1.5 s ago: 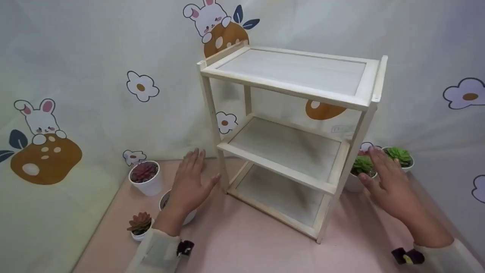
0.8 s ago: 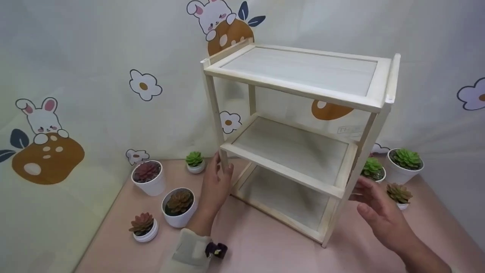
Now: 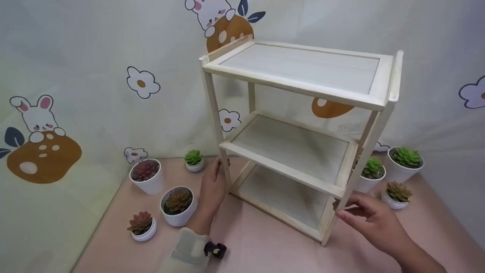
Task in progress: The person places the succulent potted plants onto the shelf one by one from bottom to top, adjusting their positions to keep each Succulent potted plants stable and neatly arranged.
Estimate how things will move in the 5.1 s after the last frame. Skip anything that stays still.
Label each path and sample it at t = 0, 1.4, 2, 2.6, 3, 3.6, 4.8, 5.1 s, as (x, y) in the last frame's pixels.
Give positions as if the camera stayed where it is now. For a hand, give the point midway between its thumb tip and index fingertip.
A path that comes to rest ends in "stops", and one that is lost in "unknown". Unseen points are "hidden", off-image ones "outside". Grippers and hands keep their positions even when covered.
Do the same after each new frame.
three-tier wooden shelf: (293, 144) (283, 138) (280, 131) stops
left hand: (222, 162) (216, 168) (217, 170) (220, 171) stops
right hand: (334, 209) (334, 189) (333, 172) (335, 161) (336, 159) (336, 160) stops

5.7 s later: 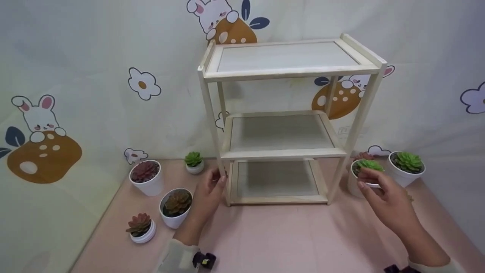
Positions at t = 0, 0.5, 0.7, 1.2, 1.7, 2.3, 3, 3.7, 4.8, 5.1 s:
right hand: (356, 178) (383, 185) (390, 184) (399, 183) (402, 187) (395, 191) (394, 200) stops

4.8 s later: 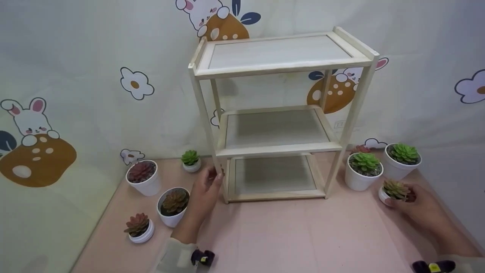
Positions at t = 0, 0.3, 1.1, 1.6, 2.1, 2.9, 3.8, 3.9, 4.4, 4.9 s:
yellow-green succulent in small white pot: (393, 193) (393, 193) (390, 191) (386, 191) (382, 190) (368, 190) (334, 189) (330, 188) (312, 189) (293, 189)
right hand: (389, 194) (389, 194) (386, 193) (383, 193) (377, 193) (364, 194) (329, 191) (325, 192) (307, 192) (289, 194)

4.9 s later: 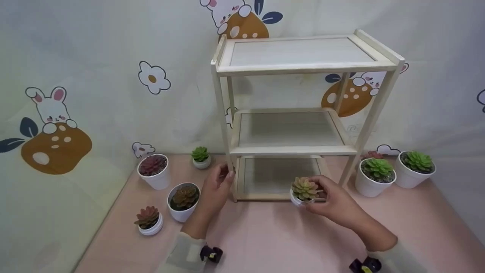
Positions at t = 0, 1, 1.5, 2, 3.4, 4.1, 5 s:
yellow-green succulent in small white pot: (304, 191) (270, 186) (256, 187) (254, 188) (254, 186) (252, 183) (250, 181)
right hand: (300, 196) (268, 190) (254, 191) (250, 192) (253, 190) (255, 189) (257, 190)

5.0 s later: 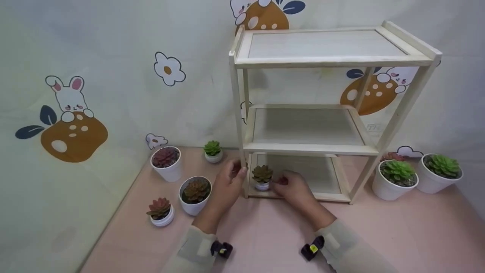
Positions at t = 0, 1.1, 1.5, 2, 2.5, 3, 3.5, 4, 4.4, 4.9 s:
right hand: (269, 187) (270, 188) (273, 188) (280, 187) (310, 185) (349, 180) (380, 173) (396, 167) (404, 169) (398, 171)

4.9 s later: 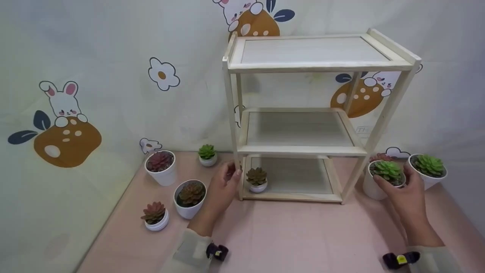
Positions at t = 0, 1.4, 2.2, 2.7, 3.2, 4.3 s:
green succulent in large white pot: (384, 179) (384, 178) (381, 178) (377, 178) (374, 179) (371, 192)
right hand: (387, 171) (379, 177) (378, 179) (374, 179) (372, 181) (368, 195)

